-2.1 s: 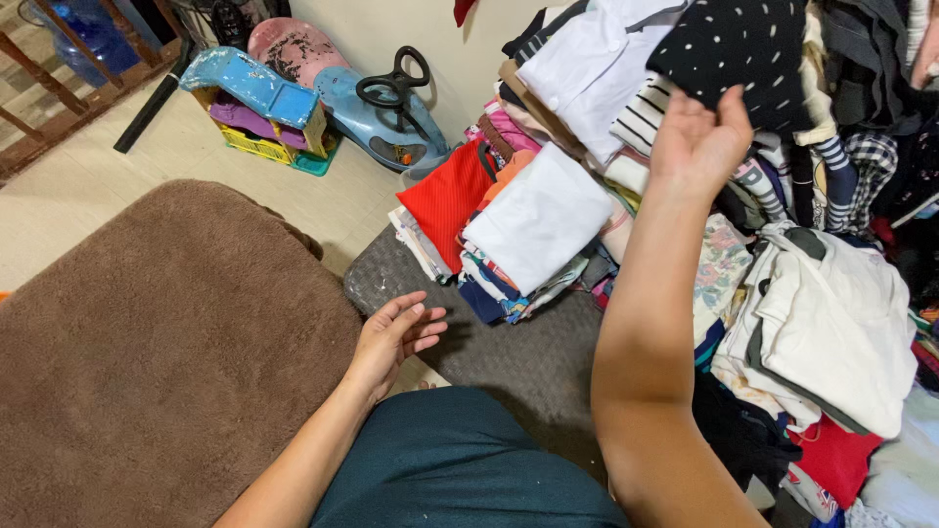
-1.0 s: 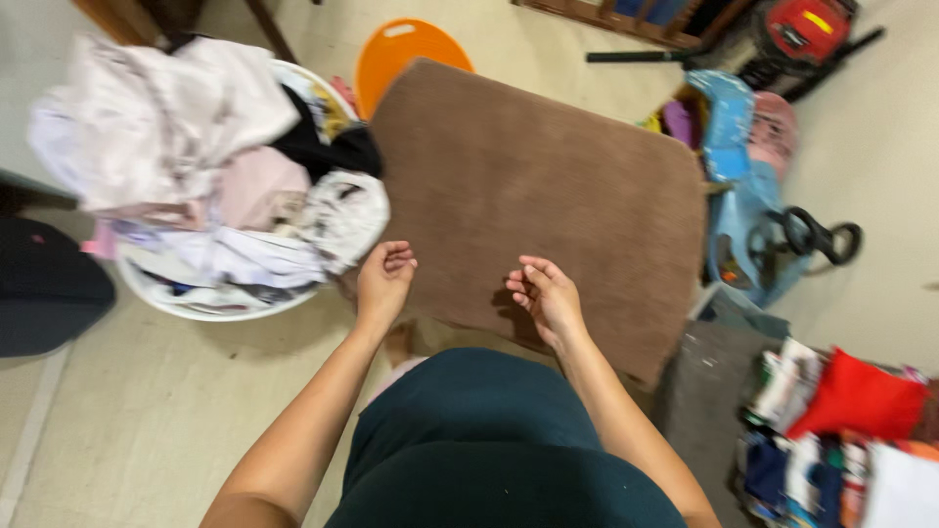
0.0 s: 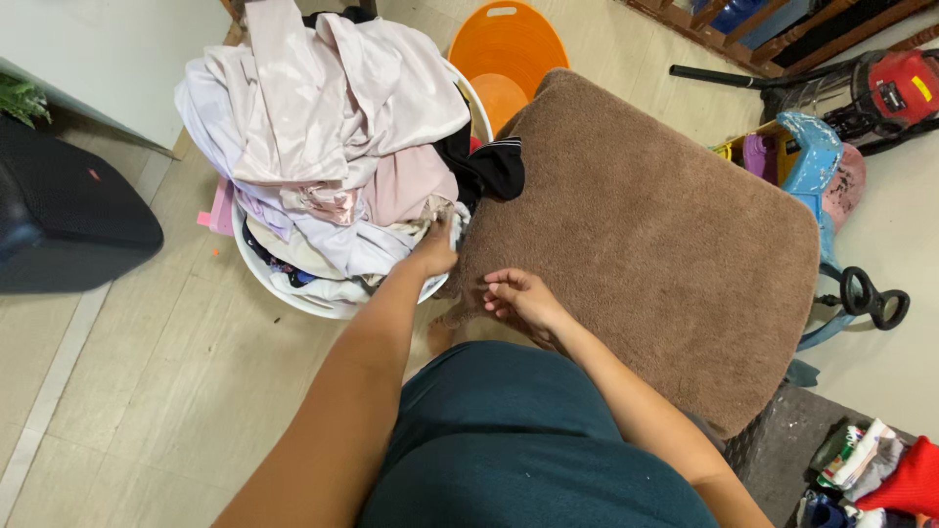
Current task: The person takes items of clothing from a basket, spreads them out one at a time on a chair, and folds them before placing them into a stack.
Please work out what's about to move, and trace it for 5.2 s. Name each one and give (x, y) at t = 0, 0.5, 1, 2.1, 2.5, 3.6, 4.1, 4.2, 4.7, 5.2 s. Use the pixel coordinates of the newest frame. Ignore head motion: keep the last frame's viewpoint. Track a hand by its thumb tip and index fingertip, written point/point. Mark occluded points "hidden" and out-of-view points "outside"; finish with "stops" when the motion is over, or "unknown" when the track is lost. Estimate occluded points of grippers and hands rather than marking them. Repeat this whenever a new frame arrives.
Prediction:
black track pants with white stripes: (484, 167) (484, 167) (484, 167) (484, 167) (484, 167) (484, 167) (484, 167) (484, 167) (342, 60) (547, 45)
pale pink satin garment: (337, 103) (337, 103) (448, 135) (435, 166) (412, 187) (439, 122) stops
pale lavender shirt: (213, 125) (209, 129) (466, 149) (571, 198) (495, 188) (495, 167) (466, 212) stops
cream garment: hidden hidden (283, 201) (283, 201) (266, 212) (390, 177) (415, 213) (415, 219) (394, 229) (394, 229)
left hand: (449, 242)/(446, 203) (275, 170)/(193, 181) (468, 262)/(468, 260) (308, 236)/(283, 217) (282, 255)/(233, 250) (433, 280)/(431, 223) (422, 226)/(426, 219) (360, 130)/(359, 129) (366, 88)/(355, 74) (523, 34)/outside
right hand: (495, 284)/(486, 279) (476, 265)/(468, 257) (484, 180)/(510, 144) (571, 177)/(595, 157) (458, 210)/(491, 164) (435, 208)/(433, 204) (448, 234)/(442, 220) (449, 232)/(445, 219) (484, 242)/(485, 229) (537, 128)/(575, 77)

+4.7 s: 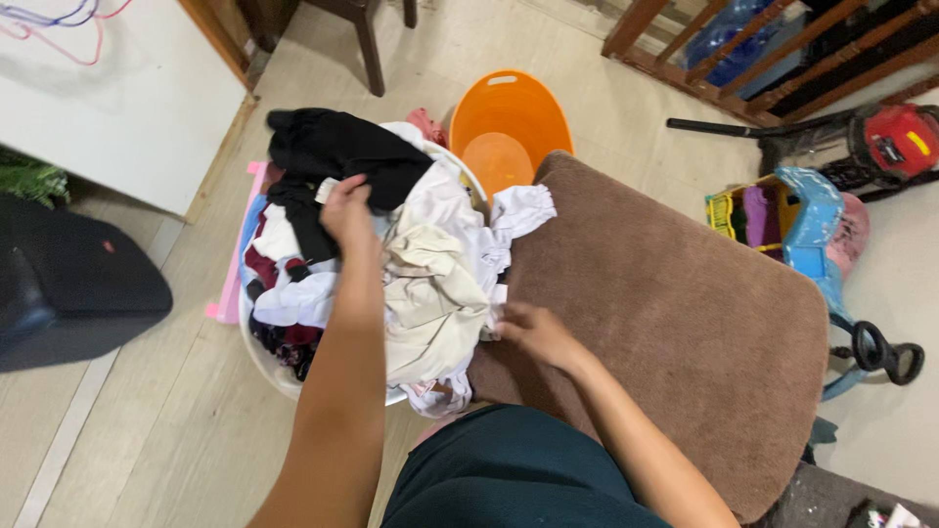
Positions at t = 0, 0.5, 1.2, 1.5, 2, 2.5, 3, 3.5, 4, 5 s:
black track pants with white stripes: (349, 151) (588, 181) (730, 408) (741, 420) (703, 506) outside outside outside outside outside
left hand: (373, 177)/(363, 164) (537, 194)/(532, 142) (691, 304)/(684, 274) (636, 354)/(605, 321) (553, 474)/(564, 449) outside outside outside outside outside
right hand: (496, 330)/(495, 312) (547, 237)/(582, 190) (839, 425)/(878, 412) (743, 451)/(749, 428) outside/(646, 491) outside outside outside outside outside

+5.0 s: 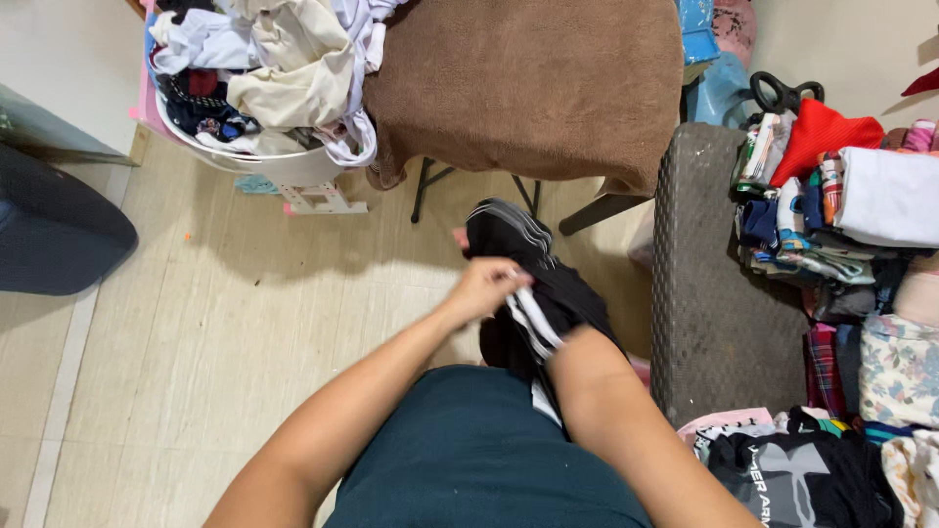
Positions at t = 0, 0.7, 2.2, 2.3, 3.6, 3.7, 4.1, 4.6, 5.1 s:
black track pants with white stripes: (540, 293) (463, 231) (596, 339) (576, 299) (470, 282) (479, 286) (462, 263) (476, 278) (472, 262)
left hand: (524, 281)/(529, 283) (399, 251)/(396, 253) (632, 396)/(627, 412) (581, 340)/(580, 328) (293, 215)/(302, 223) (336, 223)/(348, 221) (508, 282)/(506, 233) (449, 249)/(443, 240) (428, 218)/(424, 206)
right hand: (467, 214)/(459, 195) (431, 233)/(422, 210) (538, 294)/(530, 284) (543, 290)/(535, 280) (683, 297)/(709, 286) (677, 287)/(732, 275) (511, 238)/(510, 209) (562, 234)/(548, 231) (542, 258)/(550, 249)

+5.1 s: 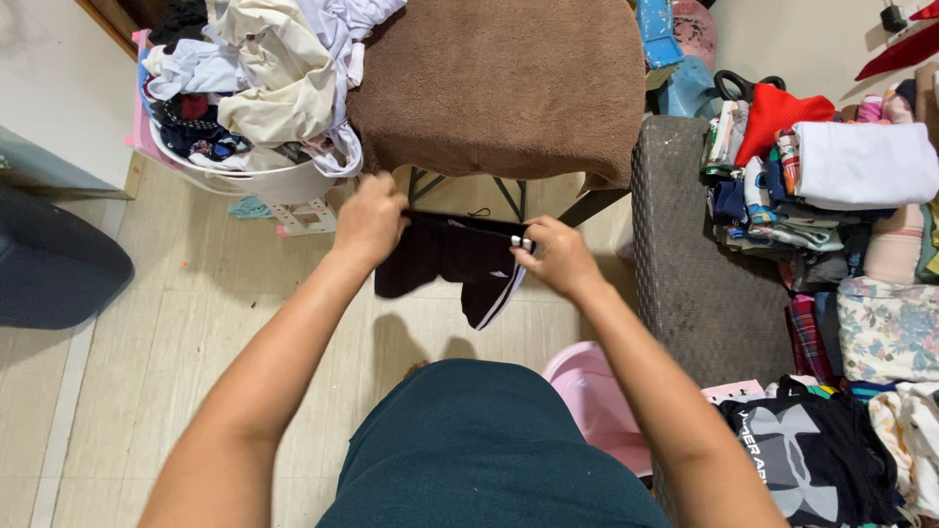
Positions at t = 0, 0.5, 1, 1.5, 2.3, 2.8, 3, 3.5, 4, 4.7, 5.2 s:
black track pants with white stripes: (452, 261) (454, 269) (448, 294) (462, 199) (409, 85) (500, 4) (518, 63) (516, 87) (463, 74) (502, 34) (526, 87)
left hand: (406, 223)/(401, 211) (443, 258)/(438, 242) (444, 255)/(461, 245) (451, 192)/(450, 192) (295, 13)/(358, 15) outside (382, 45)/(398, 47) (382, 82)/(377, 105) (386, 75)/(382, 77) (501, 53)/(497, 27) (526, 95)/(521, 59)
right hand: (518, 251)/(525, 242) (459, 321)/(446, 300) (497, 264)/(500, 245) (516, 184)/(535, 154) (549, 225)/(532, 215) (693, 68)/(694, 54) (660, 90)/(662, 89) (665, 75)/(675, 82) (489, 91)/(486, 50) (565, 46)/(526, 46) (580, 104)/(589, 91)

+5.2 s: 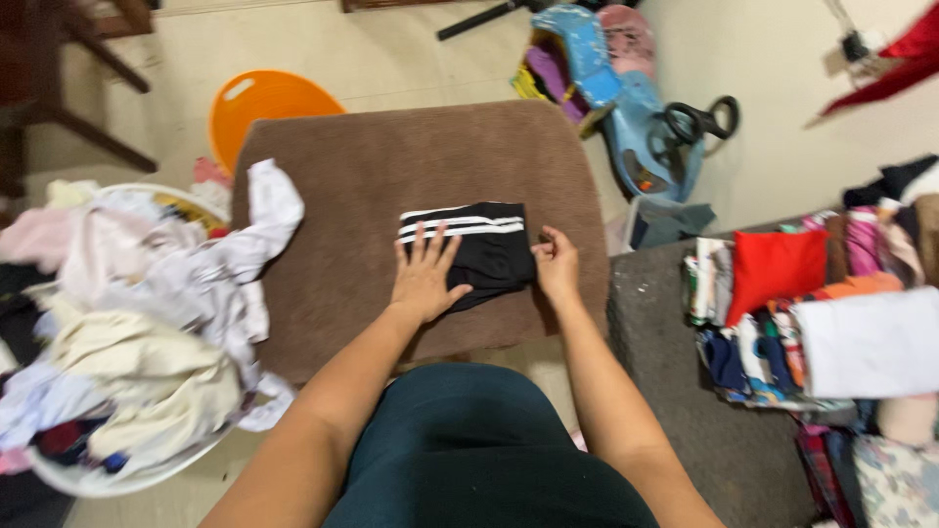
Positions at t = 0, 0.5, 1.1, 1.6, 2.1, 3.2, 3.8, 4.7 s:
black track pants with white stripes: (469, 252) (483, 255) (469, 290) (676, 342) outside hidden hidden hidden
pale pink satin garment: (110, 252) (110, 252) (110, 252) (110, 252) (110, 252) (110, 252) (110, 252) (155, 279)
pale lavender shirt: (205, 279) (205, 279) (205, 279) (205, 279) (205, 279) (205, 279) (210, 246) (144, 361)
left hand: (472, 288)/(456, 235) (446, 239)/(408, 194) (427, 293)/(422, 281) (552, 291)/(560, 300) (707, 317)/(703, 316) (563, 307)/(566, 305) (259, 304)/(231, 264) (81, 363)/(11, 369)
right hand: (537, 246)/(544, 225) (500, 301)/(483, 309) (480, 320)/(485, 296) (698, 387)/(694, 360) outside (668, 295)/(677, 270) (320, 331)/(314, 316) (278, 290)/(268, 277)

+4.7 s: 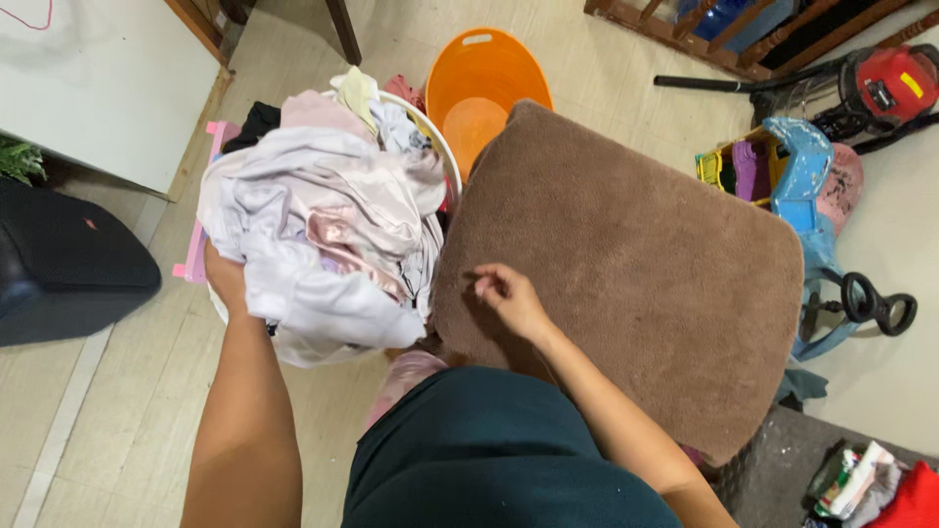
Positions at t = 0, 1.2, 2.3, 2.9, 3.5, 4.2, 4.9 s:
black sleeveless top: (257, 125) (257, 125) (325, 124) (541, 282) (733, 407) (611, 362) (686, 295)
pale pink satin garment: (359, 205) (290, 231) (324, 247) (372, 351) stops
pale lavender shirt: (301, 264) (362, 286) (353, 299) (299, 320) (283, 289) stops
left hand: (267, 247)/(218, 225) (337, 338)/(305, 294) (326, 348)/(269, 274) (400, 322)/(329, 250) (576, 292)/(587, 286) (519, 267)/(521, 263) (589, 151)/(568, 113)
right hand: (481, 289)/(475, 271) (351, 331)/(353, 328) (402, 59)/(399, 61) (665, 314)/(649, 307) (892, 466)/(882, 456) (663, 418)/(665, 387) (865, 291)/(880, 278)

